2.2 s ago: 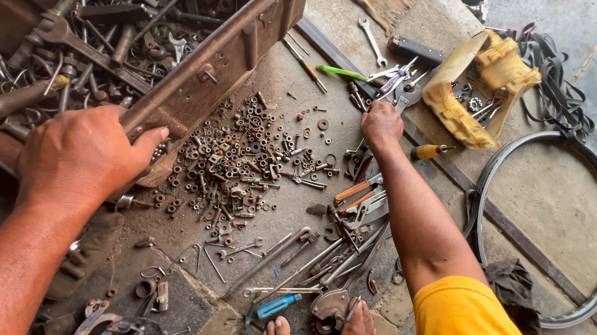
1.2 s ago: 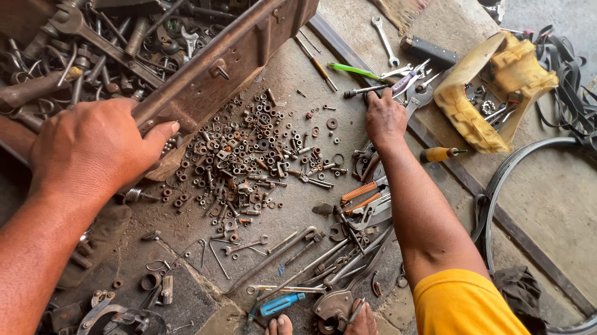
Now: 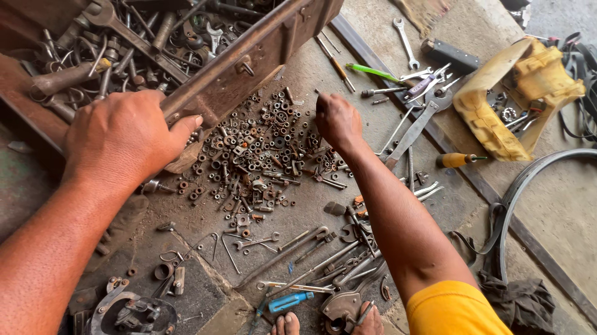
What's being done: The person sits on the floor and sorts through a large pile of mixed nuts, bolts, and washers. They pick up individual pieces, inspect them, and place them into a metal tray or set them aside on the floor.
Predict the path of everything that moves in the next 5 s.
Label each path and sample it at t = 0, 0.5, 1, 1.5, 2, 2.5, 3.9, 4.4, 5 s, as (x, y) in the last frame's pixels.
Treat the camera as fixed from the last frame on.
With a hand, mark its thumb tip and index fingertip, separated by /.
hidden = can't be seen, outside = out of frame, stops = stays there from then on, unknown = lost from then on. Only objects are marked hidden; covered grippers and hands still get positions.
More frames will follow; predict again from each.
large steel wrench: (413, 132) (413, 132) (413, 132) (413, 132) (413, 132) (413, 132) (413, 132) (427, 143) (425, 136)
rusty metal channel piece: (385, 172) (385, 172) (385, 172) (385, 172) (385, 172) (384, 174) (310, 141) stops
right hand: (321, 107)/(321, 106) (325, 101)/(325, 94) (363, 129)/(366, 115) (347, 140)/(350, 134) (390, 142)/(397, 134) (394, 146)/(391, 142) (395, 163)/(404, 163) (406, 174)/(418, 178) (389, 173)/(391, 166)

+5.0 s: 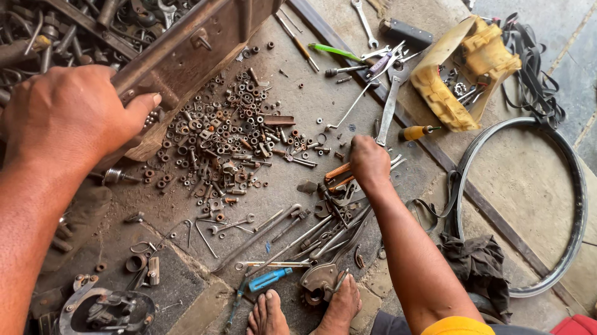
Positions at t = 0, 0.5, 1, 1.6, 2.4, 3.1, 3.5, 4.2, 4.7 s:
left hand: (147, 104)/(95, 106) (150, 103)/(95, 100) (147, 104)/(95, 106) (152, 103)/(96, 105) (150, 103)/(99, 102) (151, 103)/(99, 99) stops
right hand: (354, 149)/(355, 142) (322, 152)/(320, 144) (329, 148)/(329, 142) (291, 136)/(289, 130) (335, 138)/(338, 137) (293, 154)/(291, 153) (281, 161)/(278, 156) (259, 168)/(261, 163) (297, 167)/(298, 167)

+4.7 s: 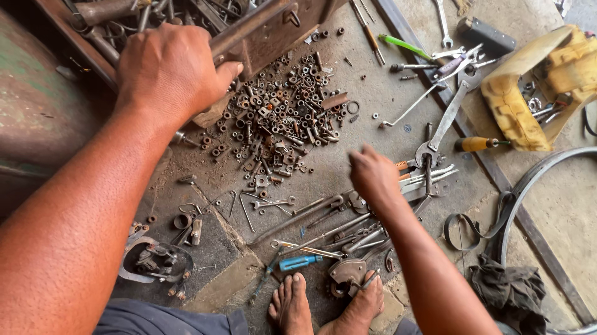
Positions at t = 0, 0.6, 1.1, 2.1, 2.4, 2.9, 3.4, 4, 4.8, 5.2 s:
rusty metal channel piece: (335, 100) (335, 100) (335, 100) (335, 100) (317, 50) stops
pile of nuts, bolts and washers: (283, 116) (281, 114) (281, 100) (275, 96) (274, 91) (273, 94) stops
right hand: (353, 161)/(354, 160) (277, 165)/(298, 148) (297, 120)/(316, 95) (351, 116)/(364, 103) (324, 88)/(327, 74) (323, 87)/(318, 68) (300, 116)/(301, 108) (304, 120)/(300, 118) (312, 108)/(311, 102) (315, 98)/(320, 93)

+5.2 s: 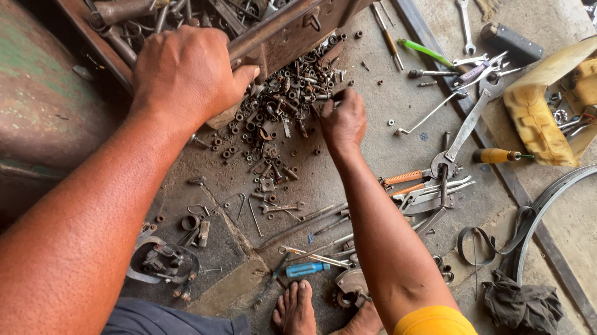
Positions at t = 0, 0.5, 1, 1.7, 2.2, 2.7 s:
pile of nuts, bolts and washers: (287, 95) (285, 100) (277, 102) (277, 102) (277, 102) (275, 107)
thin hex key: (255, 217) (255, 217) (252, 217) (252, 167) stops
right hand: (331, 101)/(336, 96) (283, 147)/(281, 134) (275, 216)/(258, 202) (252, 209)/(239, 197) (245, 170)/(239, 161) (249, 159)/(248, 157)

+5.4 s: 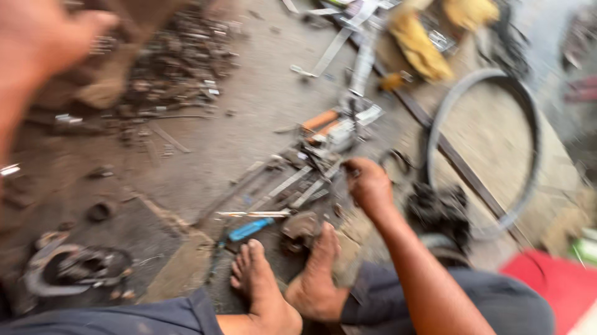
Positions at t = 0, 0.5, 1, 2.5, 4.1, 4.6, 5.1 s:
steel bearing ring: hidden (349, 209) (339, 195) (236, 171) stops
short rusty metal sleeve: (101, 211) (101, 211) (101, 211) hidden hidden hidden (174, 123)
right hand: (347, 171)/(343, 165) (348, 211)/(348, 206) (359, 181)/(339, 179) (252, 157)/(251, 155) (106, 231)/(85, 218) (163, 191)/(147, 186) (129, 146)/(121, 145)

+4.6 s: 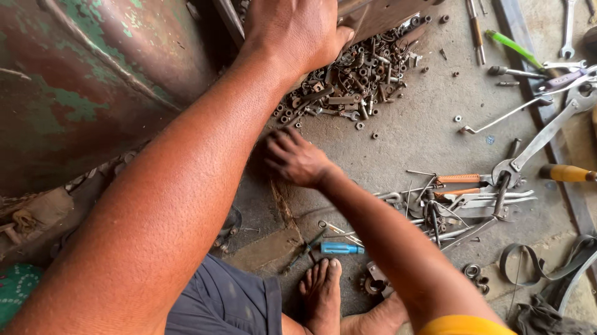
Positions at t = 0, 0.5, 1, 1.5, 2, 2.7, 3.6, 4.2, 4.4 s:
left hand: (350, 32)/outside (343, 30)/outside (345, 28)/outside (342, 31)/(301, 15) (342, 32)/(301, 15) (340, 32)/(299, 20) (340, 33)/(297, 17) (320, 16)/outside (326, 32)/(288, 13)
right hand: (276, 168)/(266, 156) (275, 120)/(269, 116) (275, 125)/(277, 121) (251, 132)/(248, 119) (277, 147)/(266, 134) (324, 105)/(312, 90) (447, 167)/(443, 161) (431, 281)/(433, 275) (431, 283)/(438, 277)

